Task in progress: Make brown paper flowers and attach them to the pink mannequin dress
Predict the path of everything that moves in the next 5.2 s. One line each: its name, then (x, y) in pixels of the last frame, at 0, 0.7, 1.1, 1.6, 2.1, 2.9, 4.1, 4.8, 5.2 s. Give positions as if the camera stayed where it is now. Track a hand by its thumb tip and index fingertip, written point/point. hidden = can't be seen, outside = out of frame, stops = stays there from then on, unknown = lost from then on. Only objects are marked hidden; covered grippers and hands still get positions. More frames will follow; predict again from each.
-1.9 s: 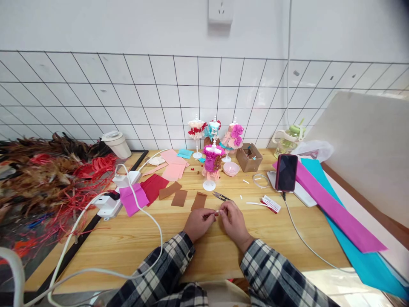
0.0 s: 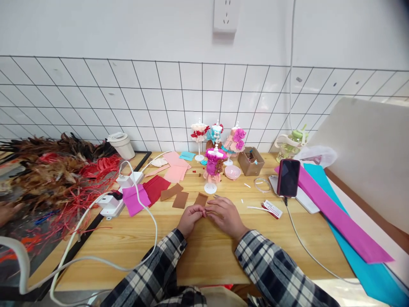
thin wire: (205, 211) (214, 213) (213, 213) hidden hidden hidden hidden hidden hidden
left hand: (205, 213)/(205, 217) (215, 216)/(213, 215) (211, 211)/(210, 221) (212, 214)/(212, 220) (233, 219)/(233, 220) (233, 221)/(233, 221) (233, 220)/(233, 222) (234, 223)/(231, 223) (233, 219)/(230, 218)
right hand: (209, 215)/(205, 210) (216, 214)/(213, 214) (219, 214)/(216, 213) (237, 207)/(233, 205) (240, 207)/(237, 203) (242, 208)/(240, 208) (241, 206)/(238, 205) (238, 208)/(236, 208) (241, 206)/(237, 204)

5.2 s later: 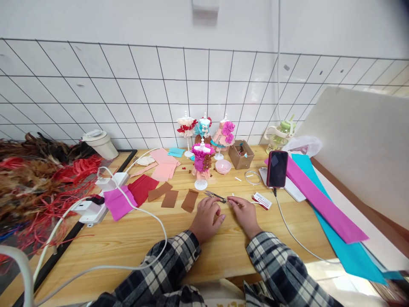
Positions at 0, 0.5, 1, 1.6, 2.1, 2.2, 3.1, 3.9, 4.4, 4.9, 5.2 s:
left hand: (223, 215)/(220, 214) (218, 209)/(219, 207) (217, 208)/(218, 210) (222, 218)/(222, 216) (225, 221)/(223, 216) (224, 220)/(223, 216) (179, 216)/(188, 205) (192, 215)/(196, 212) stops
right hand: (231, 201)/(228, 200) (227, 206)/(224, 205) (229, 205)/(226, 204) (232, 203)/(229, 201) (235, 202)/(231, 200) (237, 202)/(231, 200) (187, 215)/(188, 208) (196, 212)/(197, 213) stops

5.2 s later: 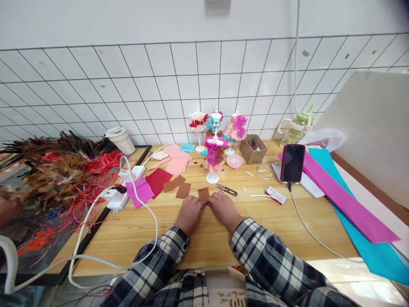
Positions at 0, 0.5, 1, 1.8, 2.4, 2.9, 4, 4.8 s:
brown crepe paper piece: (204, 195) (204, 196) (205, 197) (206, 197) (206, 198) (206, 201) stops

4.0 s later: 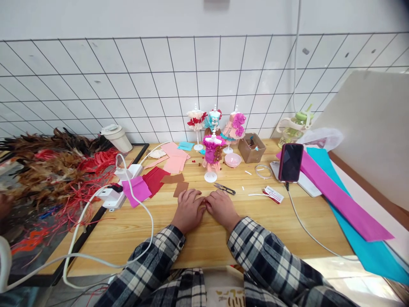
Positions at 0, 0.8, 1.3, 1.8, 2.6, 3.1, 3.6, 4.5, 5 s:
brown crepe paper piece: (204, 200) (203, 203) (203, 204) (203, 204) (211, 195) (214, 197) (211, 196) (218, 206) (207, 193)
left hand: (204, 206)/(206, 200) (199, 205)/(201, 205) (199, 204)/(201, 204) (200, 204)/(202, 205) (208, 197)/(210, 196) (210, 198)/(212, 198) (208, 197)/(209, 197) (215, 206)/(215, 208) (205, 194)/(205, 196)
right hand: (206, 203)/(208, 203) (212, 203)/(210, 199) (236, 194)/(235, 194) (237, 195)/(236, 197) (210, 200)/(212, 201) (212, 197)/(214, 202) (210, 201)/(211, 201) (218, 198)/(219, 200) (211, 201)/(209, 202)

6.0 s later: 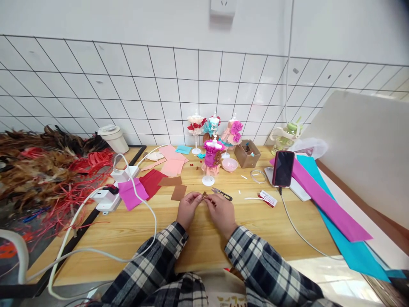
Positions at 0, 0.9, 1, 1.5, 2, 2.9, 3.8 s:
brown crepe paper piece: (204, 195) (203, 199) (203, 194) (203, 197) (206, 201) (207, 202) (210, 202)
left hand: (202, 197)/(203, 198) (202, 200)/(203, 202) (200, 196)/(201, 198) (203, 198)/(202, 200) (205, 200)/(205, 202) (206, 201)/(206, 202) (209, 203)/(210, 203)

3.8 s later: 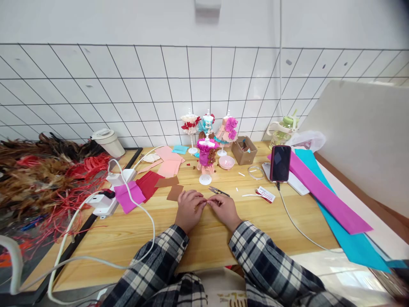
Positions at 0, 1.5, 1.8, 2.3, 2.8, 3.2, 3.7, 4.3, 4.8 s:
black thread snips: (220, 192) (204, 202) (205, 201) (205, 202) (206, 203) (206, 203) (206, 202) (206, 203) (211, 199)
brown crepe paper piece: (206, 201) (198, 196) (197, 195) (201, 199) (202, 199) (203, 198) (202, 199) (203, 200) (205, 197)
left hand: (205, 202)/(206, 202) (197, 196)/(198, 199) (197, 196)/(197, 198) (200, 199)/(200, 201) (201, 200)/(201, 202) (201, 200)/(202, 201) (201, 200)/(201, 201) (201, 201)/(202, 202) (202, 200)/(204, 199)

